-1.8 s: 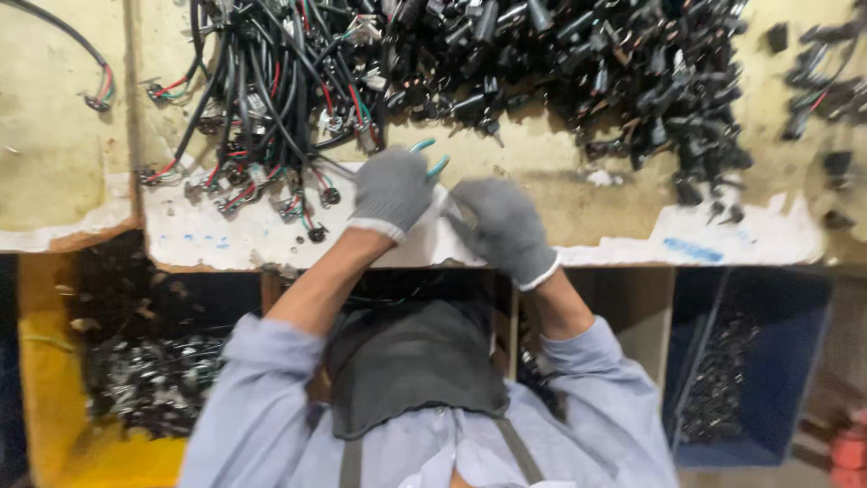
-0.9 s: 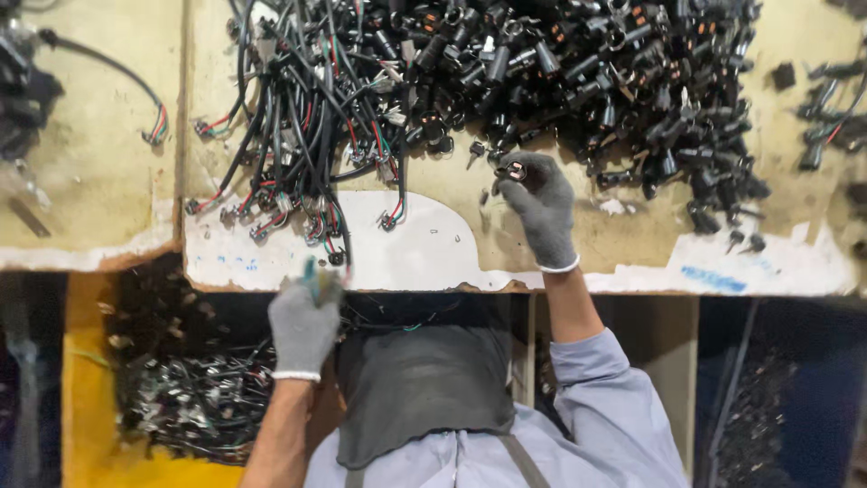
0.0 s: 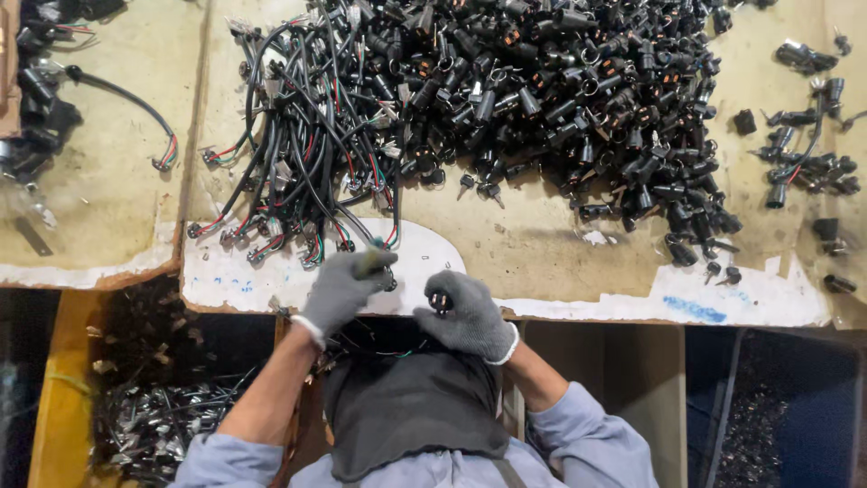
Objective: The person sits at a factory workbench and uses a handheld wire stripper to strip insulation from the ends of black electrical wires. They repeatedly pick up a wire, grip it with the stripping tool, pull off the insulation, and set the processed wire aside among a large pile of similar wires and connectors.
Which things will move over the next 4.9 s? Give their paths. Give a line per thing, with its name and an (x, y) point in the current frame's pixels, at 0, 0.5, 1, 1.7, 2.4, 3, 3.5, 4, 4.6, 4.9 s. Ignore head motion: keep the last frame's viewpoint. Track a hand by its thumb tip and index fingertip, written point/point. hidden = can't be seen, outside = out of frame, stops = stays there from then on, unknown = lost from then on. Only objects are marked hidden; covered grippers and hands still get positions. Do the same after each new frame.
teal-handled pliers: (374, 259) (387, 297) (424, 402) (349, 290) (367, 268) (364, 268) (348, 296) (284, 340) (397, 246) (379, 259)
black key switch: (440, 300) (421, 313) hidden hidden hidden hidden hidden hidden hidden hidden
black key switch: hidden hidden hidden hidden (459, 170) (437, 307) (424, 317) hidden hidden hidden
black cable with colored leads: (358, 228) (391, 244) (369, 297) hidden hidden hidden hidden hidden hidden hidden
black cable with colored leads: hidden hidden hidden (348, 258) (355, 234) (355, 233) (379, 256) (398, 273) (405, 367) (405, 367)
black cable with colored leads: (397, 197) (397, 197) (397, 197) (397, 197) (397, 197) (397, 197) (397, 197) (397, 197) (401, 210) (399, 216)
left hand: (397, 278)/(398, 255) (397, 312)/(406, 287) (443, 361)/(445, 362) (365, 289)/(358, 284) (395, 287)/(379, 273) (380, 286)/(376, 267) (386, 320)/(391, 291) (295, 360)/(335, 358) (416, 261)/(392, 249) (396, 266)/(385, 263)
right hand: (422, 312)/(435, 295) (398, 342)/(389, 287) (412, 360)/(396, 338) (421, 391)/(413, 384) (448, 174)/(445, 161) (417, 314)/(435, 310) (403, 348)/(423, 305) (393, 358)/(406, 338) (419, 294)/(422, 260) (470, 152)/(500, 149)

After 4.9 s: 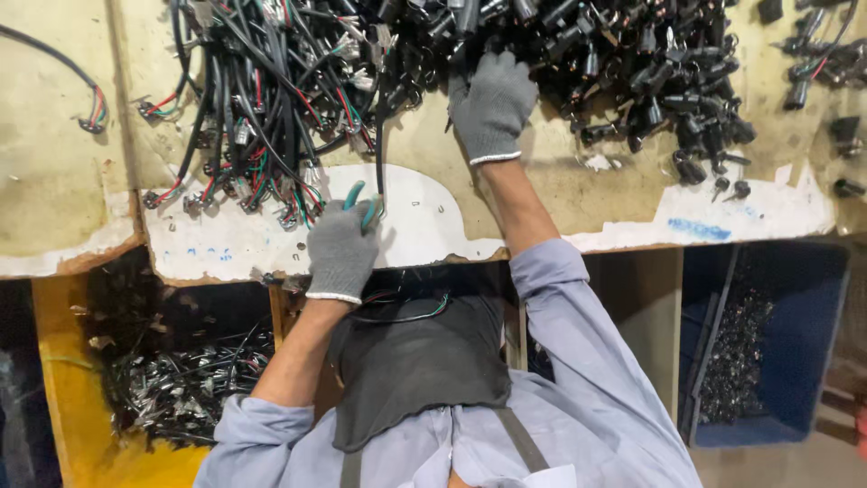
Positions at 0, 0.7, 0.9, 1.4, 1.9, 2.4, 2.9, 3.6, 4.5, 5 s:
teal-handled pliers: (363, 205) (342, 231) (367, 250) (448, 394) (333, 236) (359, 225) (343, 234) (350, 308) (270, 62) (365, 67)
black key switch: hidden hidden hidden hidden hidden (448, 168) (401, 262) hidden hidden hidden
black cable with colored leads: (379, 156) (396, 173) (406, 182) (354, 264) hidden hidden hidden hidden hidden hidden
black cable with colored leads: hidden hidden hidden hidden hidden (343, 167) (356, 167) (343, 213) (322, 290) (345, 309)
bunch of black cables: (264, 102) (264, 102) (264, 102) (264, 102) (264, 102) (264, 102) (264, 102) (264, 102) (257, 88) (316, 100)
left hand: (382, 211)/(370, 209) (383, 247)/(387, 226) (387, 267)/(399, 233) (452, 378)/(447, 359) (361, 251)/(348, 244) (376, 238)/(360, 216) (383, 252)/(380, 225) (386, 311)/(407, 301) (293, 99)/(256, 69) (363, 102)/(353, 95)
right hand: (453, 70)/(487, 64) (392, 268)/(393, 231) (388, 290)/(375, 241) (408, 326)/(408, 311) (398, 118)/(390, 103) (422, 154)/(433, 146) (385, 298)/(377, 236) (402, 318)/(376, 293) (410, 322)/(398, 310) (400, 339)/(396, 333)

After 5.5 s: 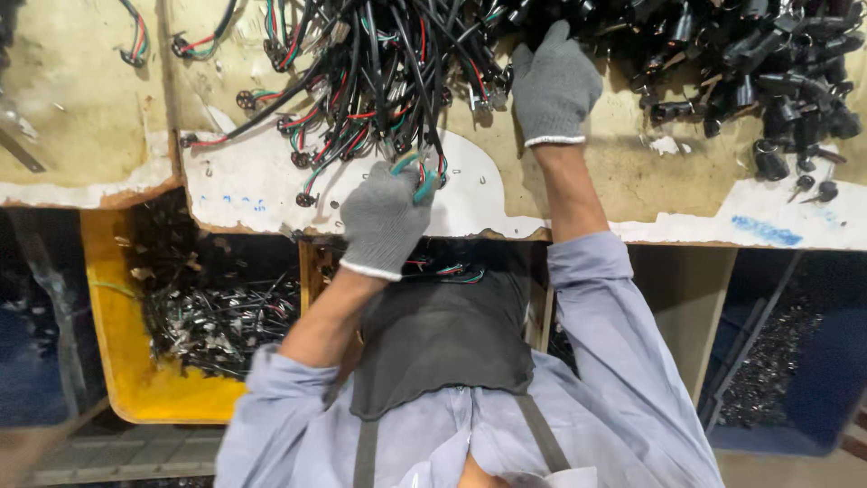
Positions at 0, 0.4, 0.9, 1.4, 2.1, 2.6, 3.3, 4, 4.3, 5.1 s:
teal-handled pliers: (416, 174) (372, 157) (377, 201) (361, 202) (350, 176) (352, 187) (318, 209) (393, 370) (395, 225) (384, 190)
black key switch: hidden (586, 96) (438, 129) (518, 67) (545, 75) (564, 81) (463, 238) hidden hidden hidden
black cable with colored leads: hidden hidden hidden hidden (534, 80) (490, 73) stops
black cable with colored leads: hidden hidden hidden hidden hidden hidden (391, 235) (398, 219) hidden hidden
left hand: (433, 181)/(412, 178) (391, 153)/(377, 153) (391, 207)/(387, 193) (383, 201)/(374, 181) (375, 198)/(356, 195) (366, 196)/(361, 183) (381, 240)/(372, 204) (452, 378)/(457, 358) (415, 235)/(400, 218) (392, 210)/(392, 187)
right hand: (518, 47)/(556, 34) (560, 102)/(590, 78) (420, 132)/(449, 126) (498, 60)/(517, 52) (532, 78)/(526, 97) (528, 69)/(540, 81) (431, 253)/(455, 226) (422, 307)/(422, 286) (426, 331)/(413, 295) (562, 116)/(563, 95)

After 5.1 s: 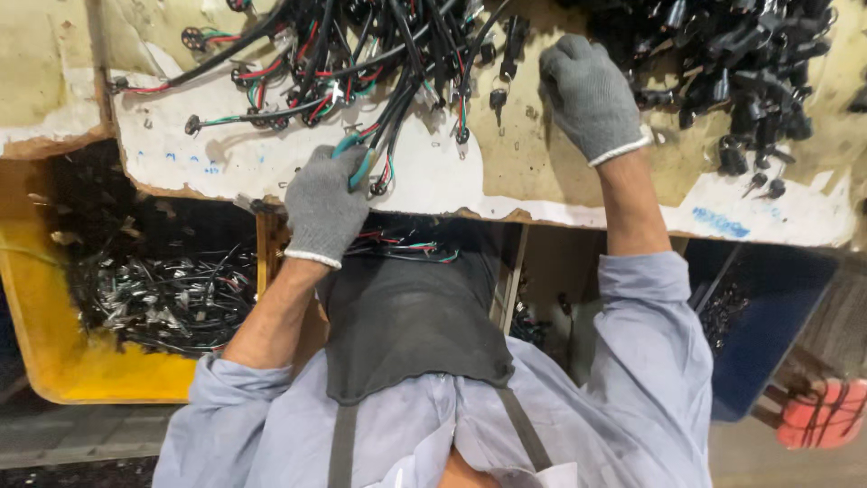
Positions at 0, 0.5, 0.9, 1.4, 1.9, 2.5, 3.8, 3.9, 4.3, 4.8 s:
teal-handled pliers: (356, 157) (302, 147) (331, 162) (400, 209) (384, 210) (315, 204) (396, 219) (433, 220) (426, 241) (432, 234)
black key switch: hidden hidden (525, 131) (475, 187) (433, 233) (460, 223) (493, 213) (480, 211) (470, 241) (476, 243)
black cable with colored leads: hidden (389, 125) (399, 133) (415, 134) (408, 150) (383, 156) hidden hidden hidden hidden
left hand: (364, 180)/(364, 155) (345, 184)/(350, 154) (387, 201)/(387, 154) (422, 222)/(434, 184) (415, 236)/(422, 200) (373, 229)/(377, 188) (421, 222)/(413, 192) (449, 241)/(442, 211) (457, 269)/(467, 218) (454, 251)/(443, 227)
right hand: (546, 93)/(549, 71) (548, 111)/(538, 85) (528, 135)/(491, 123) (410, 265)/(405, 202) (407, 277)/(438, 229) (428, 236)/(453, 219) (464, 205)/(468, 208) (458, 222)/(459, 203) (476, 267)/(445, 238) (463, 268)/(452, 237)

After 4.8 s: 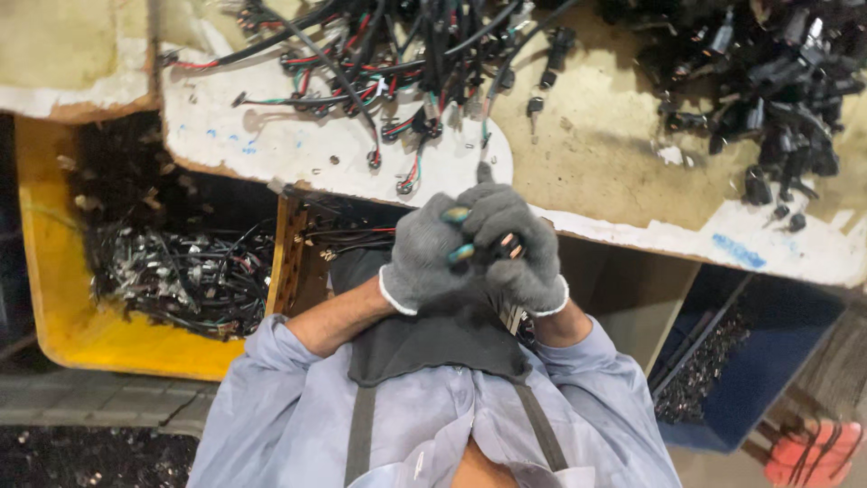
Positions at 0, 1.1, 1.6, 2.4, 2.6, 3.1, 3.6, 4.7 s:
teal-handled pliers: (459, 235) (349, 144) (356, 139) (424, 194) (293, 243) (416, 177) (397, 167) (431, 177)
black key switch: (558, 50) (558, 50) (585, 55) (473, 223) hidden hidden hidden hidden
black cable with colored leads: (332, 70) (332, 70) (331, 57) (466, 108) (432, 155) hidden hidden hidden
left hand: (479, 253)/(471, 228) (371, 150)/(362, 139) (373, 152)/(366, 131) (445, 212)/(453, 174) (398, 258)/(395, 228) (429, 203)/(427, 184) (396, 184)/(407, 170) (461, 209)/(478, 177)
right hand: (494, 270)/(484, 239) outside (557, 51)/(586, 49) (440, 256)/(456, 206) (423, 261)/(438, 237) (439, 264)/(441, 235) (629, 17)/(637, 17) (441, 251)/(460, 196)

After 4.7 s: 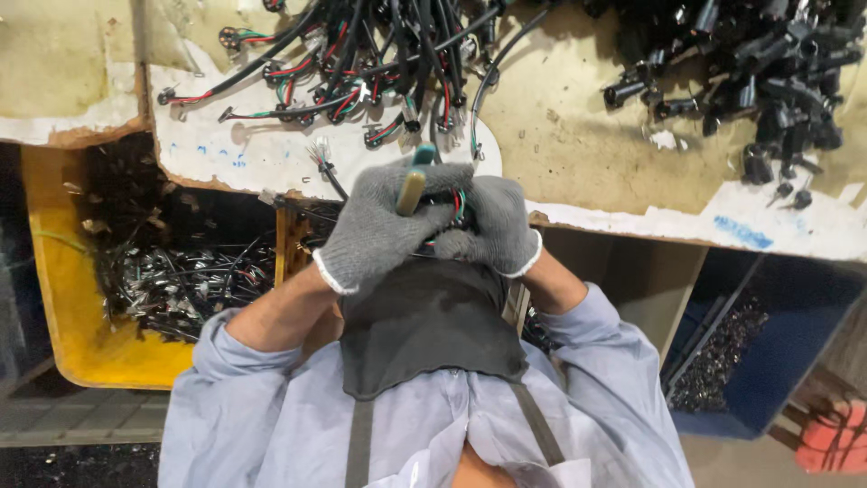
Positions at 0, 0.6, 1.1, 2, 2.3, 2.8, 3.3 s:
teal-handled pliers: (416, 179) (446, 444) (349, 127) (394, 122) (358, 126) (304, 140) (413, 183)
black key switch: (625, 91) (625, 91) (625, 91) (625, 91) (625, 91) (517, 39) (476, 215)
black cable with colored leads: (436, 129) (384, 208) (363, 241) hidden hidden hidden hidden
black cable with colored leads: hidden hidden hidden hidden (388, 74) (323, 63) (428, 111)
left hand: (447, 209)/(462, 176) (480, 382)/(491, 370) (383, 137)/(368, 129) (397, 143)/(397, 128) (392, 150)/(386, 125) (362, 158)/(350, 118) (447, 211)/(451, 176)
right hand: (432, 251)/(449, 196) (413, 294)/(419, 274) (407, 267)/(402, 245) (562, 104)/(570, 79) (498, 77)/(531, 72) (516, 56)/(543, 19) (444, 234)/(459, 189)

